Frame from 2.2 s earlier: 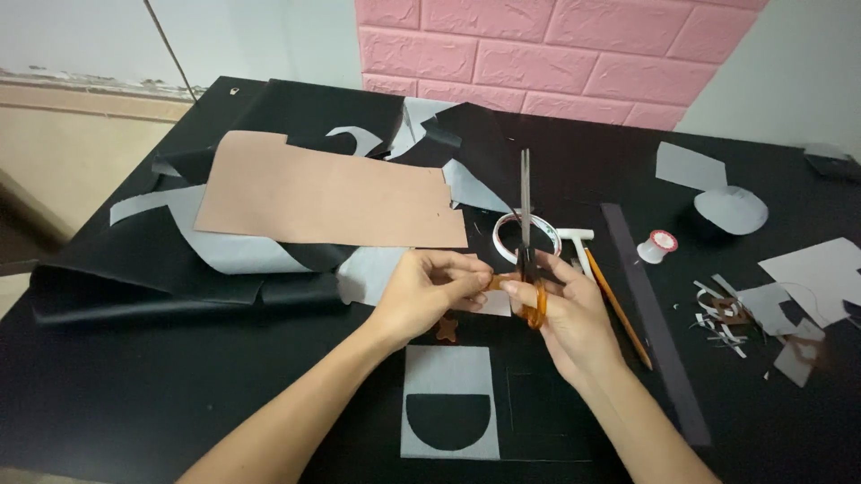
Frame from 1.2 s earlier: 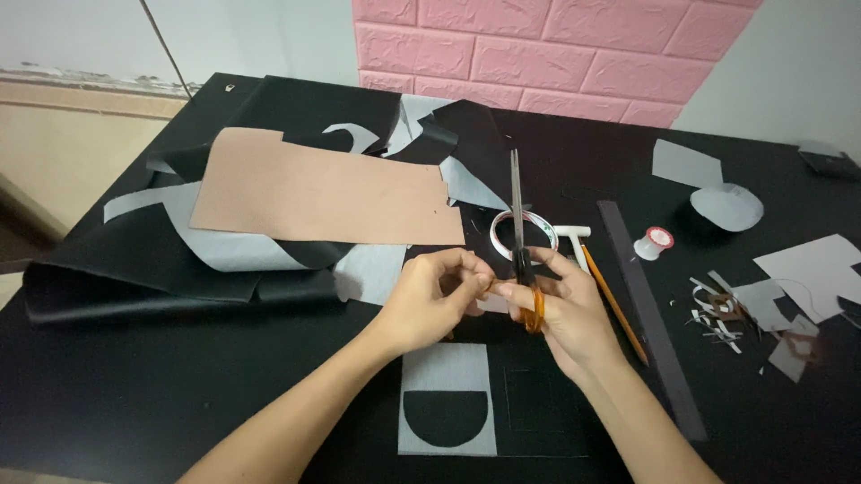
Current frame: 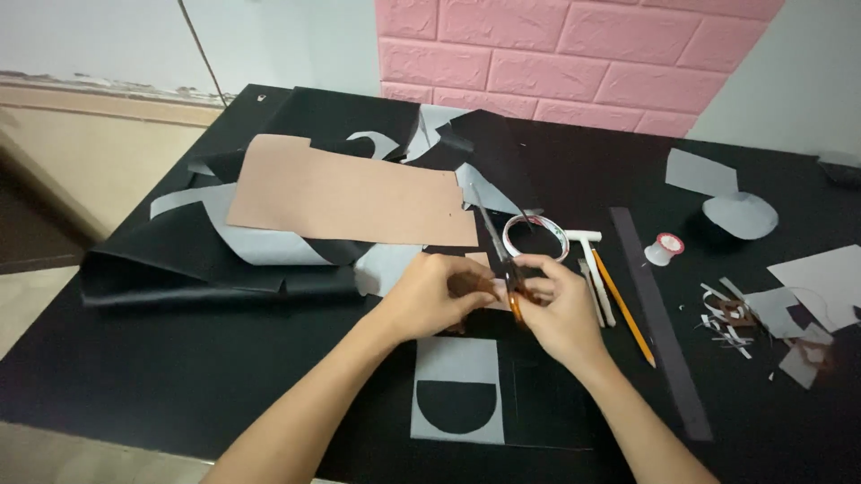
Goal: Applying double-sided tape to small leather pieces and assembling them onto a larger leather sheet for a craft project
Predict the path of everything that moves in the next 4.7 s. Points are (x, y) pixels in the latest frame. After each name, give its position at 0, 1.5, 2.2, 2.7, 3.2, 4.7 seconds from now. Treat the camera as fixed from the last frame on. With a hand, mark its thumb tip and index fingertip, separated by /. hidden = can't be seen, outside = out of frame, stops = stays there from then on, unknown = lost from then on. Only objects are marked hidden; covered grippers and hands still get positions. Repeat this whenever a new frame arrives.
orange-handled scissors: (506, 265) (519, 270) (518, 271) (574, 251) (592, 276) (608, 255)
white thread spool with yellow ends: hidden hidden hidden (289, 343) (448, 247) (514, 269)
right hand: (496, 301)/(505, 262) (530, 294)/(528, 256) (530, 294)/(527, 256) (574, 280)/(581, 256) (603, 303)/(606, 283) (524, 276)/(504, 271)

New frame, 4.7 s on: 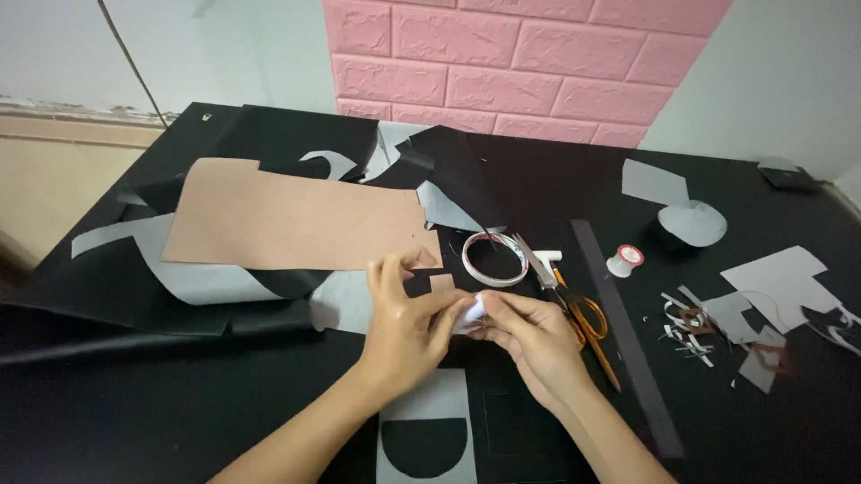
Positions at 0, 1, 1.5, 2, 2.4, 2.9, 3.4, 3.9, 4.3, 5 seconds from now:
white thread spool with yellow ends: (471, 313) (530, 341) stops
left hand: (464, 297)/(473, 291) (458, 312)/(445, 317) (492, 309)/(482, 309) (504, 322)/(508, 308) (510, 317)/(518, 313) (498, 291)/(508, 271) (512, 301)/(523, 291) stops
right hand: (488, 301)/(468, 295) (506, 339)/(505, 317) (495, 317)/(485, 303) (540, 293)/(531, 295) (547, 279)/(536, 285) (526, 279)/(510, 279) (531, 288)/(520, 290) stops

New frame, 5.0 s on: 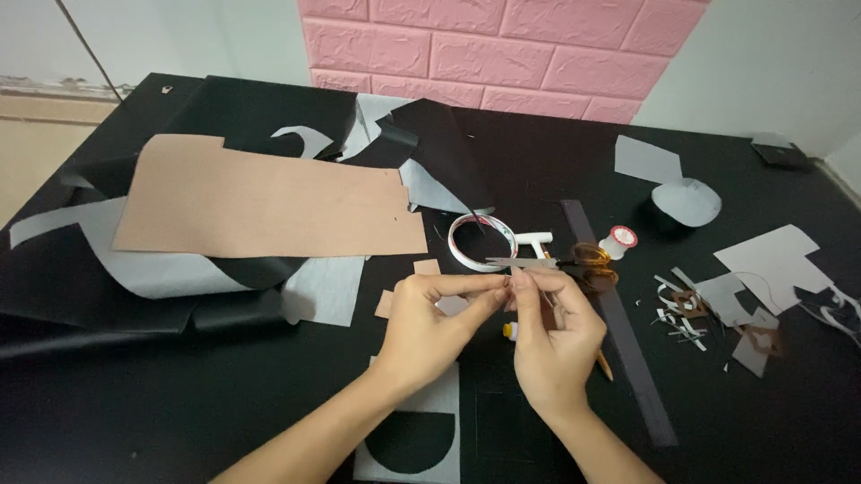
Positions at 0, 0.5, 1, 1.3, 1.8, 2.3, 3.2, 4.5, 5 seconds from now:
left hand: (503, 293)/(510, 276) (487, 270)/(493, 269) (488, 278)/(495, 275) (475, 270)/(481, 272) (475, 272)/(484, 279) (485, 289)/(497, 283) (489, 292)/(496, 265) (497, 289)/(498, 268) (504, 291)/(497, 280)
right hand: (520, 279)/(511, 281) (515, 273)/(501, 280) (500, 277)/(483, 277) (490, 286)/(480, 274) (487, 286)/(480, 275) (497, 291)/(481, 283) (499, 280)/(477, 289) (504, 280)/(496, 275) (494, 287)/(493, 281)

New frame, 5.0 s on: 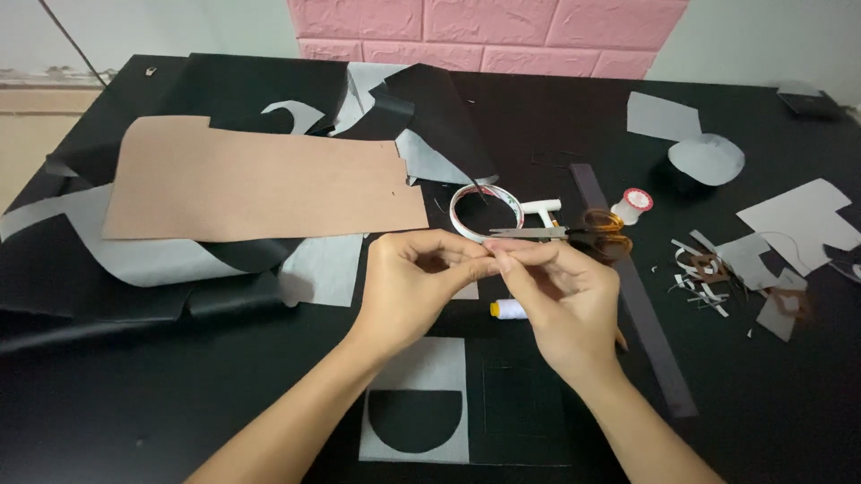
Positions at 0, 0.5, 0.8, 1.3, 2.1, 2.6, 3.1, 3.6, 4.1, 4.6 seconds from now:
left hand: (507, 263)/(499, 250) (506, 263)/(499, 251) (507, 263)/(499, 251) (506, 263)/(499, 250) (504, 266)/(498, 252) (498, 268)/(496, 252) (490, 268)/(494, 254) (484, 259)/(491, 248) (488, 253)/(490, 221) (479, 247)/(490, 247)

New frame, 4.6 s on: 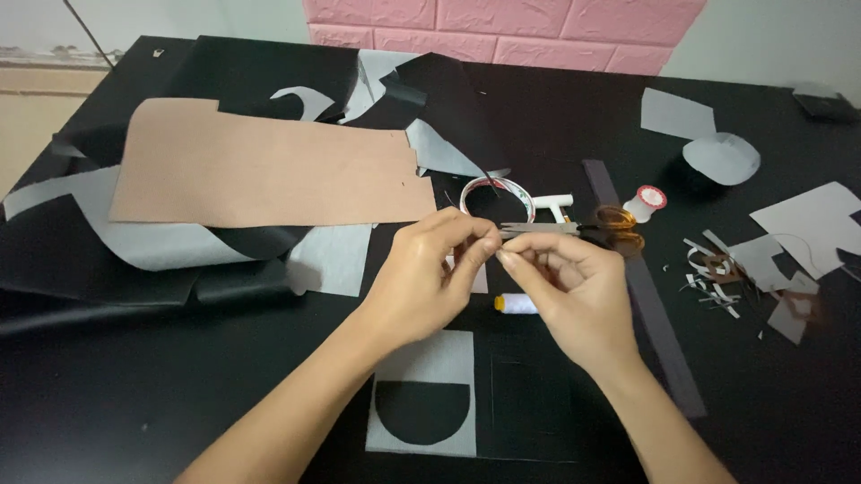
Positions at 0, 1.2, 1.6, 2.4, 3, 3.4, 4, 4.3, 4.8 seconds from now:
left hand: (494, 239)/(504, 239) (502, 232)/(510, 232) (502, 231)/(512, 220) (516, 254)/(514, 245) (514, 256)/(515, 244) (518, 254)/(516, 243) (517, 251)/(516, 240) (518, 252)/(523, 250) (520, 254)/(523, 253)
right hand: (502, 258)/(499, 243) (510, 251)/(502, 245) (519, 251)/(510, 241) (516, 256)/(515, 249) (516, 253)/(513, 246) (517, 253)/(513, 245) (526, 246)/(520, 239) (533, 255)/(524, 249) (531, 258)/(520, 246)

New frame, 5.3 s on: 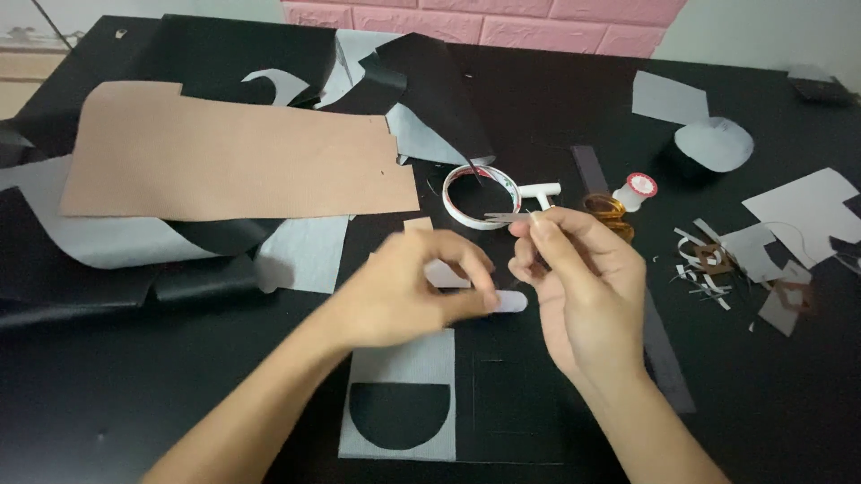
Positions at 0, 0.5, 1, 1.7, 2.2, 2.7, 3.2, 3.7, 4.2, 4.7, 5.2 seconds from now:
white thread spool with yellow ends: (504, 302) (515, 288) (508, 253) (530, 298) (511, 250) (518, 232) (508, 239) (500, 245) (505, 241) (500, 245) (516, 223)
left hand: (496, 298)/(496, 307) (503, 298)/(495, 311) (492, 276)/(492, 277) (495, 275)/(499, 264) (479, 254)/(480, 243) (483, 239)/(493, 220) (485, 247)/(480, 235) (482, 235)/(474, 231) (470, 231)/(471, 225) (464, 235)/(465, 232) (447, 227)/(453, 230)
right hand: (536, 226)/(526, 210) (570, 211)/(560, 205) (592, 207)/(578, 205) (622, 179)/(607, 158) (497, 277)/(484, 201) (497, 256)/(515, 181) (485, 261)/(510, 187) (484, 266)/(512, 186) (485, 256)/(534, 168) (486, 261)/(535, 172) (523, 225)/(527, 177)

